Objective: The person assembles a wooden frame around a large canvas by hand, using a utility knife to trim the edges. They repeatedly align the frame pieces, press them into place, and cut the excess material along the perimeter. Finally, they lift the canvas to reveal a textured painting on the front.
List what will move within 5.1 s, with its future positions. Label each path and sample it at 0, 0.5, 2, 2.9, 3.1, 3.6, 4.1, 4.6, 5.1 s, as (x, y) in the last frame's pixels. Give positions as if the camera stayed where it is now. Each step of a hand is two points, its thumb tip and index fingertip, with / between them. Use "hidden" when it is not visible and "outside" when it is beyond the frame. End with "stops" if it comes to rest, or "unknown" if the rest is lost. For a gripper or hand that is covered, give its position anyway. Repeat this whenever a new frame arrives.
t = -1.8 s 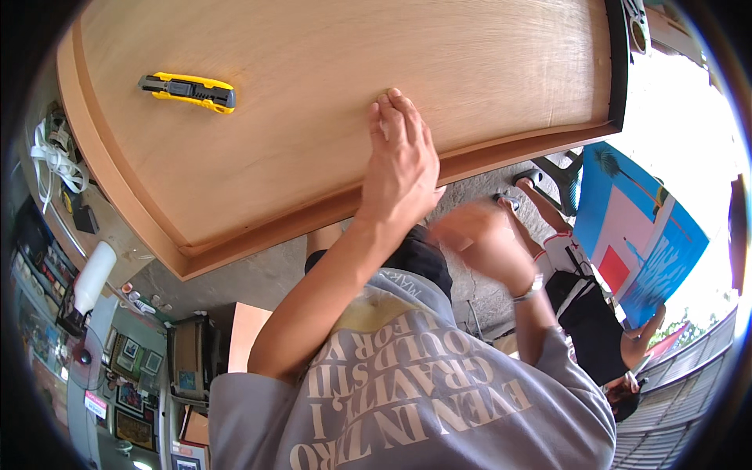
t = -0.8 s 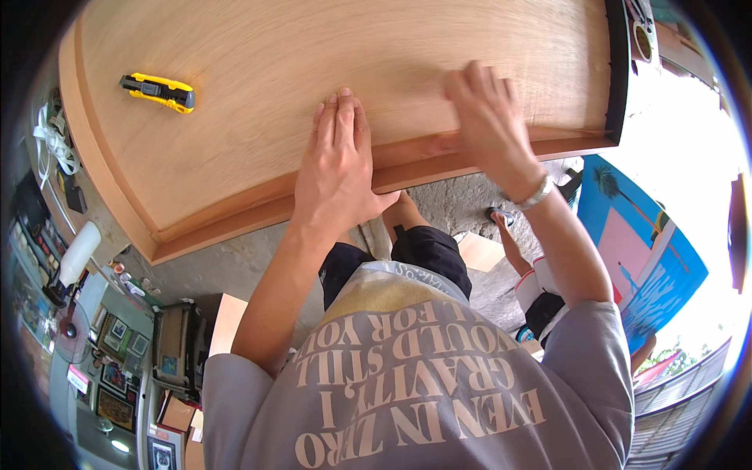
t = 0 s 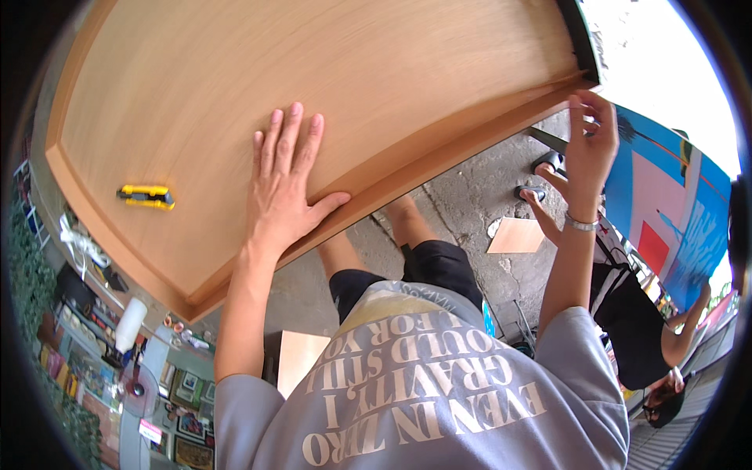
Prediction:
left hand: (340, 193)/(317, 114) (482, 116)/(487, 29) (556, 35)/outside (497, 108)/outside (460, 132)/(448, 19) (257, 259)/(197, 201) (181, 290)/(145, 282) (180, 305)/(176, 295) (186, 301)/(182, 290)
right hand: (569, 94)/(577, 95) (594, 82)/(594, 78) (580, 77)/(581, 76) (587, 82)/(586, 79) (566, 71)/(580, 61) (364, 180)/(339, 131) (260, 251)/(233, 227) (223, 277)/(203, 263) (204, 288)/(183, 277)

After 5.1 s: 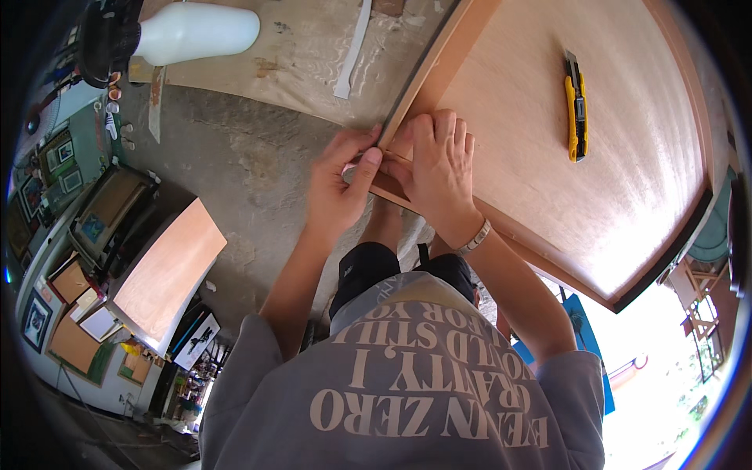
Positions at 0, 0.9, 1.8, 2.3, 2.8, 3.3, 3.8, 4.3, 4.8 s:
left hand: (378, 152)/(380, 132) (382, 148)/(384, 129) (385, 143)/(380, 127) (383, 140)/(383, 137) (380, 140)/(380, 139) (387, 145)/(365, 137) (442, 191)/(516, 182) (545, 243)/(599, 244) (598, 282)/(641, 271)
right hand: (395, 163)/(416, 133) (391, 143)/(422, 106) (399, 148)/(424, 95) (426, 169)/(455, 133) (390, 140)/(418, 106) (480, 191)/(519, 157) (545, 314)/(550, 319) (485, 329)/(489, 332) (516, 335)/(515, 335)

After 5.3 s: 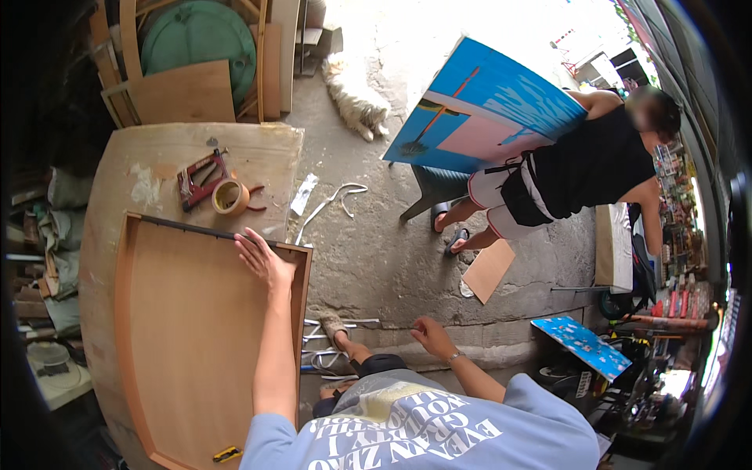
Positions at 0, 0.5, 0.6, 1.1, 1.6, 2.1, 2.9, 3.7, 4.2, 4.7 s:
large wooden frame with plywood backing: (200, 341) (200, 341) (200, 341) (200, 341) (200, 341) (200, 341) (219, 360) (205, 365) (184, 366) (205, 352)
left hand: (297, 255)/(247, 229) (291, 412)/(240, 394) (292, 434)/(243, 420) outside/(254, 465) outside/(249, 469) (286, 459)/(283, 455) (302, 391)/(302, 379) (284, 412)/(288, 411) (210, 463)/(218, 461) (211, 442)/(214, 445)
right hand: (413, 332)/(418, 325) (340, 244)/(345, 236) (321, 235)/(325, 223) (306, 235)/(312, 231) (282, 230)/(308, 223) (371, 254)/(381, 266) (132, 268)/(120, 260) (106, 242)/(104, 236) (150, 237)/(151, 226) (250, 268)/(256, 261)

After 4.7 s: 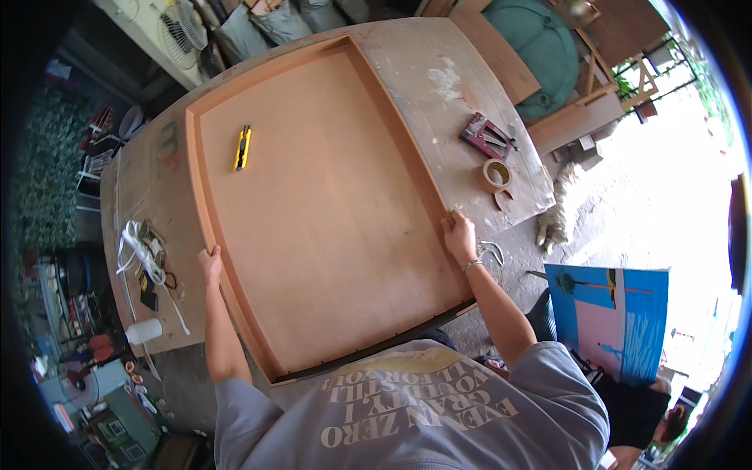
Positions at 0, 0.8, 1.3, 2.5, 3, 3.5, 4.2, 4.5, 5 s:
large wooden frame with plywood backing: (323, 206) (319, 221) stops
roll of brown tape: (495, 175) (441, 248) (441, 320) (444, 287) (446, 285) (450, 287) (447, 291) (440, 295) (521, 259)
left hand: (217, 245)/(213, 248) (432, 269)/(422, 260) (399, 335)/(386, 317) (267, 376)/(263, 375) (263, 371)/(261, 373) (268, 369)/(269, 370) (260, 362)/(265, 361) (246, 342)/(258, 344) (234, 340)/(239, 348)
right hand: (444, 219)/(452, 221) (465, 259)/(465, 248) (453, 331)/(440, 320) (433, 321)/(444, 308) (423, 321)/(437, 310) (428, 321)/(441, 311) (424, 325)/(440, 312) (419, 328)/(434, 313) (505, 291)/(513, 278)

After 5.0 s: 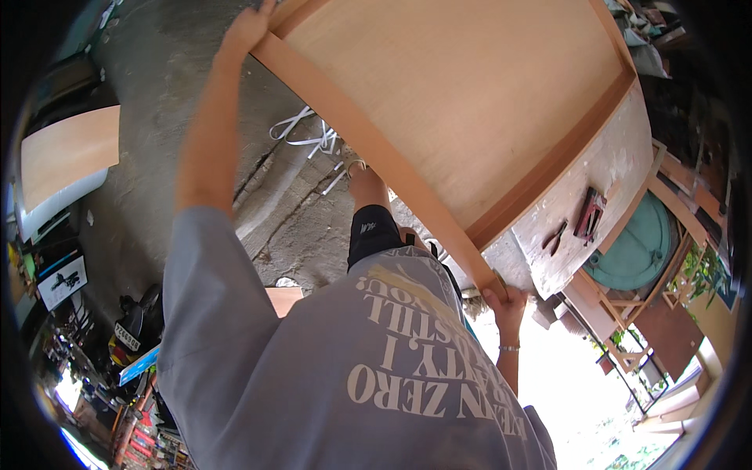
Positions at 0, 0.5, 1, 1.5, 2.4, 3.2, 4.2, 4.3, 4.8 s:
yellow and black utility knife: outside outside outside outside outside outside (526, 31) (565, 149) (477, 288)
roll of brown tape: (495, 289) (490, 279) (489, 279) (492, 281) (469, 253) hidden hidden hidden (474, 246)
left hand: outside/(249, 15) outside/(258, 6) outside/(254, 8) outside/(250, 5) (356, 163)/(342, 117) (247, 85)/(249, 51) (350, 211)/(385, 208) (374, 228)/(408, 227) (479, 225)/(496, 226)
right hand: (482, 290)/(495, 292) (480, 279)/(492, 282) (479, 279)/(491, 282) (480, 279)/(491, 283) (460, 248)/(463, 240) (517, 59)/(526, 55) (513, 33)/(522, 33) (546, 143)/(548, 133) (462, 278)/(476, 274)

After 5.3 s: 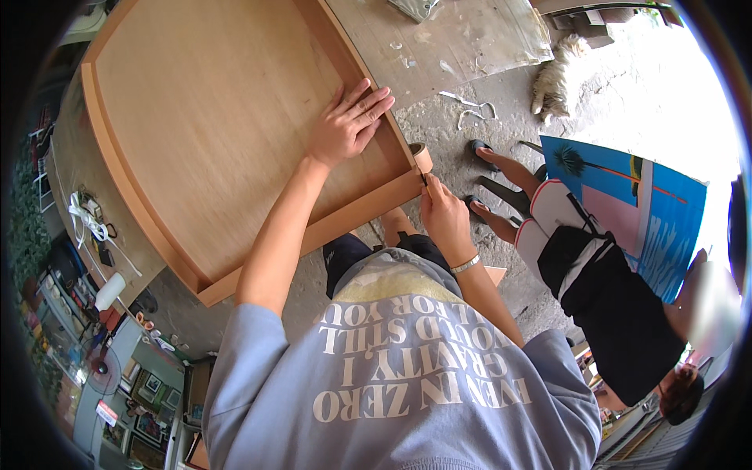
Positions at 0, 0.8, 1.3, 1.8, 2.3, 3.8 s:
yellow and black utility knife: (428, 188) (488, 149) (528, 123) (482, 129) (419, 200) (213, 189)
roll of brown tape: (419, 157) (419, 158) (486, 77) (414, 47) stops
left hand: (378, 119)/(393, 99) (374, 117)/(391, 97) (415, 158)/(398, 100) (416, 149)/(404, 118) (407, 173)/(399, 174) (319, 417)/(415, 358)
right hand: (426, 192)/(427, 178) (430, 177)/(428, 150) (504, 80)/(502, 84) (469, 121)/(476, 112) (428, 203)/(435, 186) (395, 68)/(407, 62)

